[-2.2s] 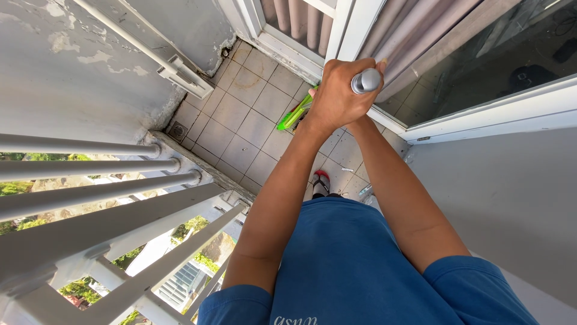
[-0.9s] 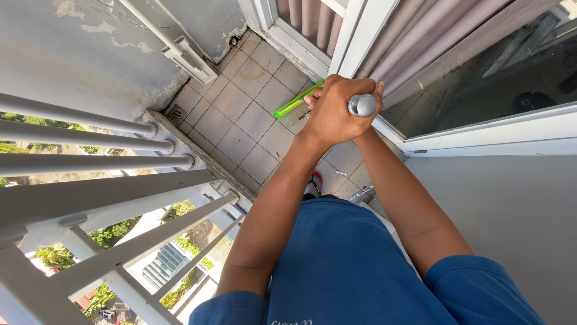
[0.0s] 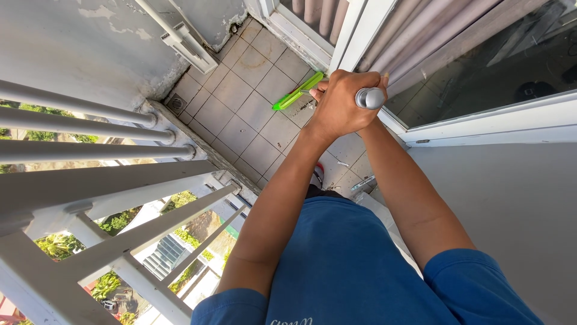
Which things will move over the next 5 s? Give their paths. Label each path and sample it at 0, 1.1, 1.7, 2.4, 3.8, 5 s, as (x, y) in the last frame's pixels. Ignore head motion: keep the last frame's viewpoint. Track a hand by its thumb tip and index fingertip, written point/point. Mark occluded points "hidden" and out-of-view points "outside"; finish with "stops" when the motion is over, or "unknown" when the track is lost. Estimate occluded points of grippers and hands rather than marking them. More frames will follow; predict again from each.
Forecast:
green broom with metal handle: (314, 93) (334, 103) (371, 77) (354, 60) (375, 62) (372, 69)
left hand: (387, 82)/(372, 100) (434, 89)/(403, 89) (361, 100)/(362, 74) (341, 75)/(346, 69) (367, 81)/(365, 77) (359, 86)/(357, 80)
right hand: (310, 92)/(333, 98) (350, 92)/(356, 82) (422, 25)/(423, 37) (429, 2)/(418, 38) outside/(424, 26) (436, 9)/(426, 44)

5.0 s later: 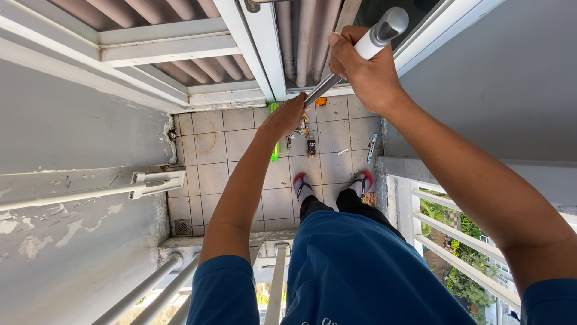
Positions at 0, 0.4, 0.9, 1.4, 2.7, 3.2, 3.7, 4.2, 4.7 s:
green broom with metal handle: (313, 97) (324, 93) (316, 98) (317, 90) (308, 87) (314, 84) (308, 97) (303, 100) (285, 112)
left hand: (310, 107)/(303, 103) (318, 103)/(316, 99) (307, 82)/(322, 89) (304, 72)/(317, 97) (306, 91)/(299, 77) (312, 87)/(307, 80) (293, 59)/(305, 58) (312, 44)/(322, 69) (346, 37)/(341, 57)
right hand: (329, 36)/(345, 64) (335, 33)/(351, 65) (324, 38)/(340, 56) (322, 32)/(325, 60) (300, 49)/(325, 70) (299, 45)/(324, 69) (296, 58)/(309, 62) (293, 107)/(293, 103) (288, 107)/(288, 99)

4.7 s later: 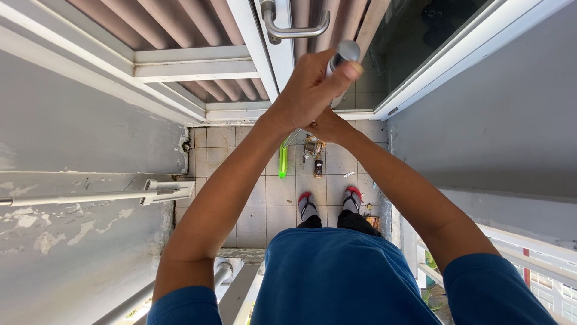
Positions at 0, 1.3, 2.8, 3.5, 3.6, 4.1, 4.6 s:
green broom with metal handle: (296, 132) (337, 130) (303, 133) (347, 106) (341, 122) (346, 124) (338, 120)
small black packet: (318, 167) (318, 167) (318, 167) (318, 167) (318, 167) (333, 172) (327, 172)
crumpled gold and silver wrapper: (313, 146) (338, 147) (331, 151) (331, 151) (334, 150) (344, 154) (352, 158)
left hand: (351, 72)/(348, 88) (416, 60)/(389, 86) (380, 82)/(372, 92) (392, 69)/(389, 79) (388, 65)/(381, 85) (399, 63)/(388, 90) (400, 83)/(387, 96)
right hand: (298, 128)/(298, 120) (333, 122)/(334, 118) (312, 134)/(311, 123) (326, 126)/(331, 126) (328, 127)/(333, 126) (327, 133)/(329, 128) (312, 134)/(312, 128)

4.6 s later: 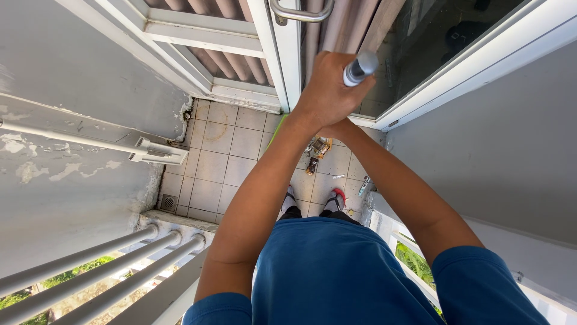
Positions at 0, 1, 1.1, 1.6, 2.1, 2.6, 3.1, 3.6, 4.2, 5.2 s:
green broom with metal handle: (320, 108) (339, 112) (340, 113) (358, 110) (363, 111) (341, 116) (309, 113) (309, 108) (324, 110) (337, 113)
left hand: (373, 77)/(360, 88) (396, 94)/(379, 105) (397, 97)/(380, 106) (414, 91)/(399, 100) (423, 83)/(408, 96) (397, 68)/(390, 79) (339, 58)/(340, 94) (315, 48)/(321, 88) (335, 51)/(340, 87) (345, 60)/(358, 90)
right hand: (298, 120)/(301, 116) (322, 121)/(328, 120) (323, 122)/(330, 121) (336, 123)/(342, 122) (345, 124)/(350, 124) (318, 126)/(323, 117) (303, 117)/(309, 116) (296, 108)/(300, 108) (307, 112)/(311, 107) (318, 117)/(319, 113)

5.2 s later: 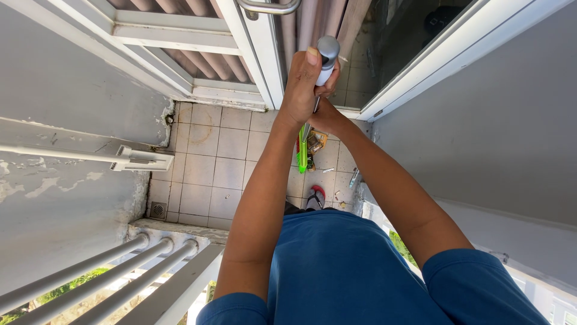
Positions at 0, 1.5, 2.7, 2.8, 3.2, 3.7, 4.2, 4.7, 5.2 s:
green broom with metal handle: (315, 108) (299, 100) (322, 98) (324, 98) (329, 99) (331, 98) (323, 97) (331, 102) (341, 97)
left hand: (311, 53)/(330, 83) (291, 83)/(310, 107) (323, 100)/(319, 83) (325, 101)/(321, 83) (330, 102)/(325, 84) (333, 97)/(332, 89) (318, 84)/(326, 102) (328, 102)/(329, 89) (338, 94)/(339, 80)
right hand: (299, 113)/(299, 109) (322, 30)/(304, 77) (390, 31)/(357, 76) (392, 30)/(359, 75) (392, 25)/(360, 72) (376, 15)/(355, 69) (337, 15)/(331, 68) (376, 30)/(347, 78) (437, 30)/(388, 84)

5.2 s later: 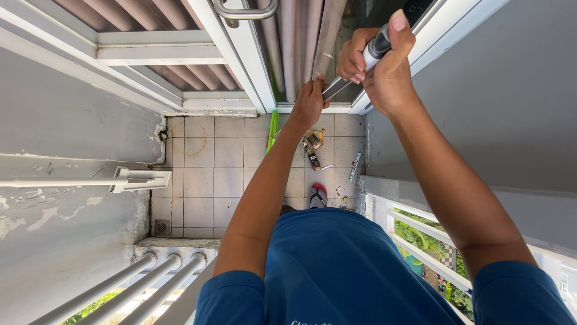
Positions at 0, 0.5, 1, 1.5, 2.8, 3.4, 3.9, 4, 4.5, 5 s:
green broom with metal handle: (328, 93) (335, 86) (337, 82) (330, 84) (309, 90) (329, 89) (345, 82) (348, 81) (354, 78) (333, 82)
small black packet: (314, 161) (314, 161) (314, 161) (314, 161) (314, 161) (311, 175) (339, 183) (346, 191) stops
left hand: (326, 91)/(325, 77) (328, 90)/(326, 72) (334, 80)/(334, 77) (323, 69)/(330, 84) (308, 93)/(306, 77) (325, 88)/(325, 85) (337, 84)/(337, 80) (339, 81)/(339, 80) (341, 73)/(344, 74) (325, 84)/(323, 80)
right hand: (411, 16)/(371, 74) (400, 3)/(372, 60) outside/(367, 50) outside/(345, 51) (355, 23)/(332, 69) (382, 13)/(355, 64) outside/(373, 57) outside/(377, 55) outside/(388, 48) outside/(366, 51)

